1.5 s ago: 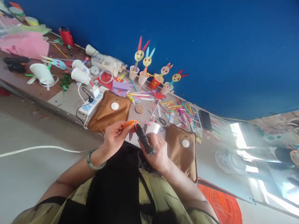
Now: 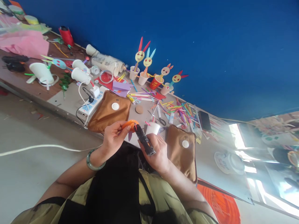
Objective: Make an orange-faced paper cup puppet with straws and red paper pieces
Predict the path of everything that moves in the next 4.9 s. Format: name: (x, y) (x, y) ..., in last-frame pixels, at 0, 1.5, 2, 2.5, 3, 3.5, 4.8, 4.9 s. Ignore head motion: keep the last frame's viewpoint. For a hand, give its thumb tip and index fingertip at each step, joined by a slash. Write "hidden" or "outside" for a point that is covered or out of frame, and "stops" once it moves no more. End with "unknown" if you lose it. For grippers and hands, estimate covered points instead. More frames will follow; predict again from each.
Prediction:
black hot glue gun: (144, 139) (106, 84) (83, 93) (76, 92) stops
orange puppet face with purple ears: (129, 124) hidden hidden hidden (166, 89) (164, 98) (158, 103) (173, 107)
white paper cup with straws: (153, 129) (153, 129) (153, 129) (153, 129) (162, 118) (170, 108) (163, 109) (163, 108)
right hand: (144, 140)/(145, 143) (100, 96)/(101, 85) (61, 95)/(60, 99) (145, 117)/(146, 111) (160, 121)/(159, 123) (165, 108)/(164, 109) (167, 112)/(168, 112) (174, 110)/(175, 111)

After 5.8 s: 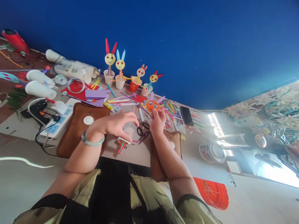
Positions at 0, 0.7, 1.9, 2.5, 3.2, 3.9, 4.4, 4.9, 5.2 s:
orange puppet face with purple ears: (152, 106) (153, 106) (145, 109) (143, 108) (150, 104) (142, 110) (139, 111) stops
white paper cup with straws: (126, 136) hidden (132, 127) (128, 126) (132, 126) (131, 131) stops
right hand: (155, 107)/(156, 111) (157, 110)/(158, 113) (148, 113)/(148, 116) (147, 113)/(147, 115) (153, 109)/(154, 112) (142, 113)/(146, 115) stops

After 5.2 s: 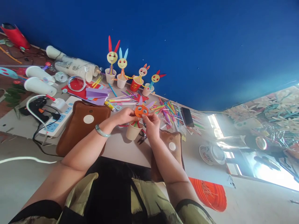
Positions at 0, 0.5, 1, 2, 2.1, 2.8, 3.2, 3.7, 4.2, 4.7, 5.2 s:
left hand: (141, 120)/(139, 121) (140, 118)/(138, 121) (140, 118)/(137, 121) (140, 115)/(138, 118) (140, 114)/(137, 118) (140, 114)/(138, 118) (141, 117)/(139, 118) (141, 119)/(141, 117) (139, 114)/(140, 113) stops
right hand: (143, 114)/(147, 117) (143, 114)/(146, 117) (142, 114)/(145, 117) (139, 116)/(141, 115) (138, 116)/(141, 116) (137, 116)/(139, 119) stops

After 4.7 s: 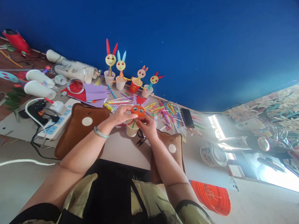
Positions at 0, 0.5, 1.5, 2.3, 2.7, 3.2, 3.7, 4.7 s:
orange puppet face with purple ears: (138, 111) (138, 112) (138, 111) (138, 110) (138, 110) (141, 111) (137, 129) (138, 131)
white paper cup with straws: (132, 129) (132, 129) (132, 128) (132, 128) (132, 127) (133, 126) (146, 114) (145, 114)
left hand: (138, 115)/(138, 115) (138, 116)/(139, 114) (139, 115)/(140, 114) (139, 114)/(140, 114) (138, 114)/(140, 113) (140, 119)/(141, 113) (141, 123)/(144, 115) (143, 128)/(142, 127)
right hand: (135, 119)/(137, 121) (136, 119)/(138, 121) (136, 119)/(138, 121) (135, 119)/(138, 121) (136, 119)/(138, 120) (138, 118)/(139, 119) (144, 123)/(142, 121) (143, 125)/(142, 122)

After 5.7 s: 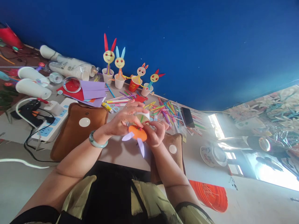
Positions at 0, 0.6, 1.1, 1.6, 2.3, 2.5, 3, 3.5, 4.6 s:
orange puppet face with purple ears: (137, 133) (138, 131) (145, 112) (140, 112) (137, 114) (135, 111) (133, 107) (133, 107) (154, 101)
white paper cup with straws: (143, 117) (142, 117) (135, 126) (133, 134) (130, 134) (130, 132) (130, 129) (128, 129) (141, 114)
left hand: (143, 132)/(141, 128) (142, 128)/(141, 128) (141, 126)/(142, 110) (137, 115)/(136, 115) (137, 118)/(139, 115) (137, 116)/(138, 113) (135, 112)/(135, 111) (135, 112)/(135, 111) (139, 115)/(142, 110)
right hand: (142, 128)/(140, 125) (142, 127)/(141, 124) (141, 119)/(142, 120) (136, 123)/(139, 124) (133, 123)/(136, 125) (136, 119)/(136, 122) (131, 128)/(133, 118) (129, 129)/(131, 119) (139, 118)/(148, 109)

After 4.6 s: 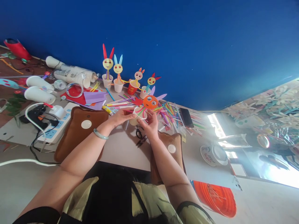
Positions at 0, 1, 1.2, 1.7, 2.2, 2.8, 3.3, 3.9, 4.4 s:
orange puppet face with purple ears: (150, 103) (152, 109) (152, 109) (152, 110) (153, 108) (152, 108) stops
white paper cup with straws: (139, 115) (136, 124) (137, 121) (140, 121) (139, 123) (138, 124) (137, 125) stops
left hand: (137, 115)/(140, 111) (141, 121)/(143, 117) (141, 127)/(144, 117) (144, 129)/(142, 117) (140, 118)/(145, 113) (140, 118)/(145, 116) (141, 121)/(142, 118) (141, 122)/(141, 120) (142, 124)/(142, 120)
right hand: (138, 119)/(146, 110) (143, 115)/(143, 118) (143, 115)/(143, 118) (143, 115)/(144, 118) (144, 114)/(144, 117) (144, 115)/(143, 116) (148, 113)/(147, 111) (149, 112)/(148, 111) (146, 114)/(147, 112)

